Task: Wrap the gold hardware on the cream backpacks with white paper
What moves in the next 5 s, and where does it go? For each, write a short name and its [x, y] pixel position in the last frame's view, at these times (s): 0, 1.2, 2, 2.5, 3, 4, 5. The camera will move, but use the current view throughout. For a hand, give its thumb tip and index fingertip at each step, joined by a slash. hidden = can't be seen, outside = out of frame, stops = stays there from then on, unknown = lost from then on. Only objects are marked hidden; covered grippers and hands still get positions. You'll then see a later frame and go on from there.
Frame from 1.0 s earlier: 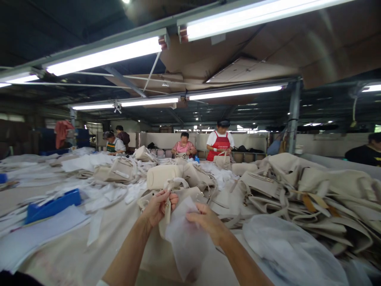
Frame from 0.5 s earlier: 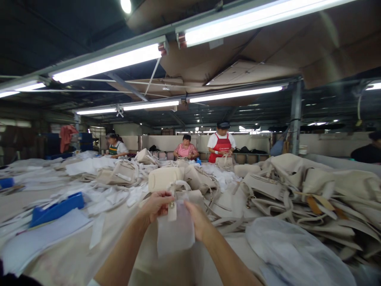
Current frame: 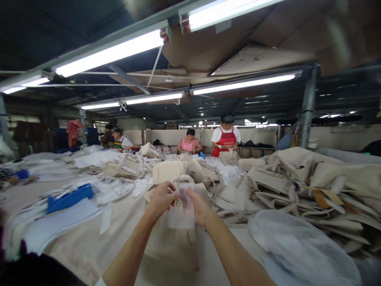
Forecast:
cream backpack with gold hardware: [171, 234] [174, 237] [169, 237] [174, 238] [177, 239] [178, 243] [179, 239]
white tissue paper sheet: [181, 208] [176, 204] [180, 213] [184, 213] [194, 209] [196, 211] [195, 205]
left hand: [179, 196]/[175, 192] [176, 219]/[182, 225] [171, 210]/[169, 216] [186, 202]/[184, 205] [190, 198]/[188, 200] [196, 212]/[195, 214] [201, 211]/[198, 213]
right hand: [183, 187]/[180, 194] [176, 199]/[179, 195] [177, 200]/[179, 199] [182, 201]/[182, 196] unknown

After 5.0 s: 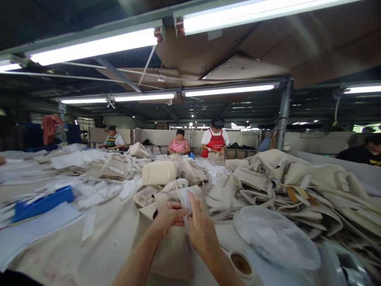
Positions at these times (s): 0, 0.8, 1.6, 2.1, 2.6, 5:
cream backpack with gold hardware: [169, 238] [171, 232] [169, 225] [164, 232] [161, 237] hidden
white tissue paper sheet: [186, 203] [192, 205] [184, 202] [180, 214] [179, 217] hidden
left hand: [191, 209]/[188, 211] [192, 204]/[191, 201] [178, 192]/[183, 194] [179, 198]/[179, 198] [173, 193]/[170, 200] unknown
right hand: [193, 215]/[187, 191] [191, 214]/[189, 215] [195, 224]/[185, 218] [190, 207]/[186, 203] [170, 195]/[171, 200] outside

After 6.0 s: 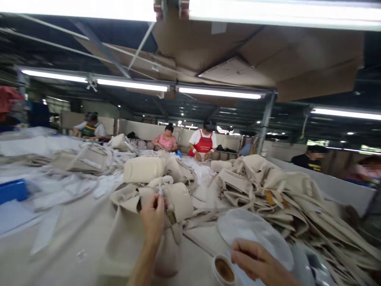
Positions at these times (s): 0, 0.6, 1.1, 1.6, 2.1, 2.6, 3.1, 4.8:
cream backpack with gold hardware: [148, 229] [143, 238] [143, 237] [142, 237] [142, 238] [142, 238] [146, 243] [151, 246]
white tissue paper sheet: [161, 195] [163, 207] [157, 220] [157, 219] [155, 221] [155, 222] [159, 221] [134, 205]
left hand: [163, 194]/[165, 198] [167, 202]/[168, 203] [160, 197]/[159, 201] [162, 197]/[151, 201] [160, 199]/[152, 200] [159, 201]/[153, 198] [163, 221]/[154, 201] [140, 248]/[140, 242]
right hand: [230, 256]/[241, 271] [165, 198]/[168, 201] [162, 200]/[160, 200] [157, 194]/[158, 196] [158, 200]/[156, 197] [158, 195]/[156, 197] [167, 187]/[164, 168] [166, 205]/[165, 190]

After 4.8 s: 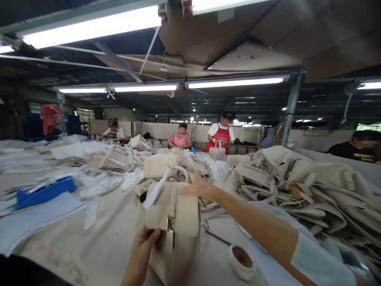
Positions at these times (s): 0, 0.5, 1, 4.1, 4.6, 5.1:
cream backpack with gold hardware: [171, 226] [159, 227] [151, 238] [173, 223] [164, 231] [166, 231]
white tissue paper sheet: [155, 193] [145, 187] [124, 198] hidden hidden hidden
small white paper strip: hidden hidden hidden [235, 218] [149, 221] [148, 223]
left hand: [162, 227]/[162, 224] [147, 244]/[127, 222] [155, 218]/[150, 218] [158, 211]/[153, 215] [150, 214]/[147, 220] [150, 216]/[145, 226]
right hand: [182, 194]/[180, 181] [171, 198]/[172, 192] [161, 199]/[174, 199] [231, 220]/[233, 221] unknown

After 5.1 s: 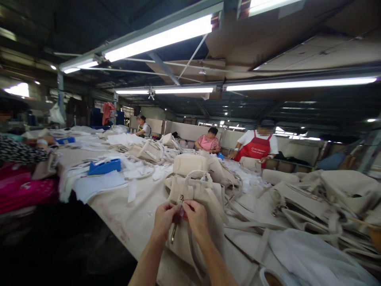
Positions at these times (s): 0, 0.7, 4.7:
small white paper strip: [180, 211] [179, 205] [182, 203]
left hand: [182, 205]/[177, 212] [181, 206]/[175, 206] [186, 205]/[186, 210]

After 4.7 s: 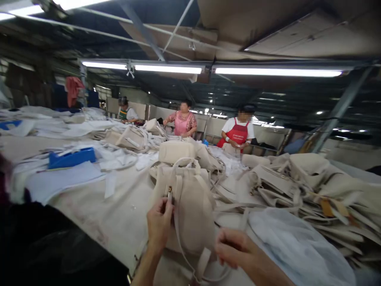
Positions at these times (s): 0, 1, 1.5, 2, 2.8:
left hand: [174, 199]/[174, 204] [169, 208]/[170, 195] [172, 204]/[171, 201] [176, 201]/[166, 201] [174, 203]/[164, 201]
right hand: [203, 240]/[206, 250] [173, 198]/[175, 206] [173, 201]/[174, 202] [172, 198]/[173, 200] [169, 200]/[174, 196]

